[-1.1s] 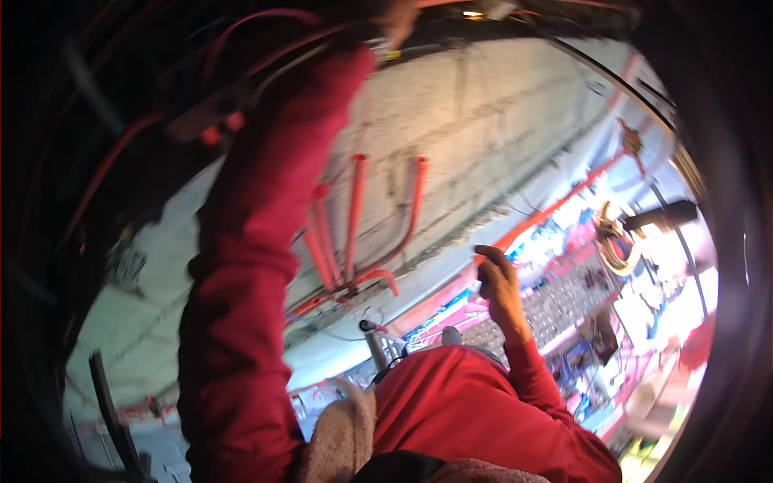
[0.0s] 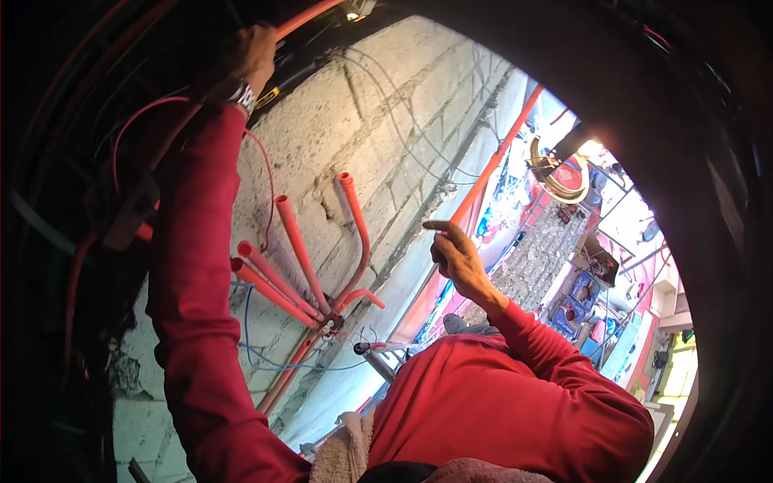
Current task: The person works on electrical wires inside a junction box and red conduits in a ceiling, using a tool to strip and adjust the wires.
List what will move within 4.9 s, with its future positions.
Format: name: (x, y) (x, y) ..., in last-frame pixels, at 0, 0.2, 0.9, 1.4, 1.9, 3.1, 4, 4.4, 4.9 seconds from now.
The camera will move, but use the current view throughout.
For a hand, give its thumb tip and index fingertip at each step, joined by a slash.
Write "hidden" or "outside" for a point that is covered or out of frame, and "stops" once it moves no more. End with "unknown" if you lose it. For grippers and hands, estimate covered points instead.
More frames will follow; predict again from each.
long orange-red conduit pipe: (308, 14) (302, 19) (323, 10) (308, 14) (301, 17) (284, 25) (288, 31) (305, 21) (300, 23)
left hand: (263, 45)/(262, 41) (258, 45)/(258, 41) (270, 38)/(268, 17) (257, 20)/(249, 15) (246, 21)/(244, 27) (243, 9)/(244, 17) (254, 21)/(247, 23) (262, 14)/(259, 18) (256, 18)/(252, 23)
right hand: (438, 236)/(426, 226) (413, 193)/(399, 180) (290, 67)/(282, 70) (276, 59)/(263, 63) (291, 73)/(279, 76) outside outside (309, 36)/(301, 17) (309, 38)/(296, 28)

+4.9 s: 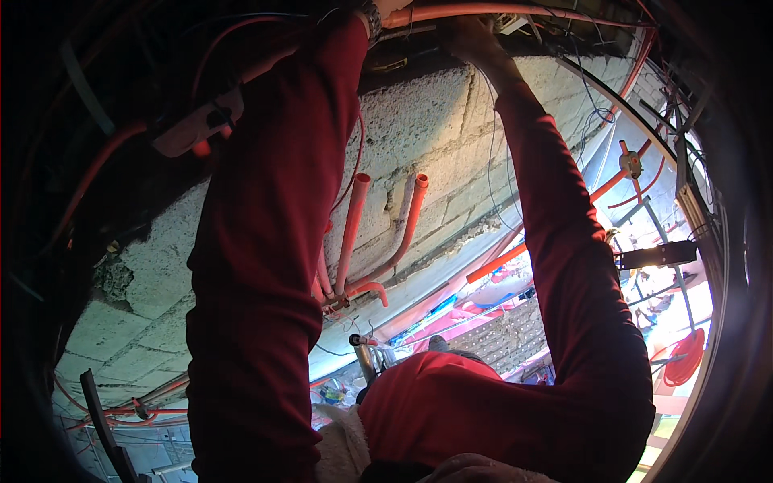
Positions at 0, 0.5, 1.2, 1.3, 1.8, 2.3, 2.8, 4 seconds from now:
long orange-red conduit pipe: (442, 10) (430, 9) (430, 7) (428, 6) (456, 16) (423, 10) (429, 13) (424, 17)
right hand: (440, 28)/(431, 11) (436, 71)/(417, 60) (436, 61)/(434, 60) (437, 58)/(435, 59) (470, 4)/(487, 4) outside outside outside

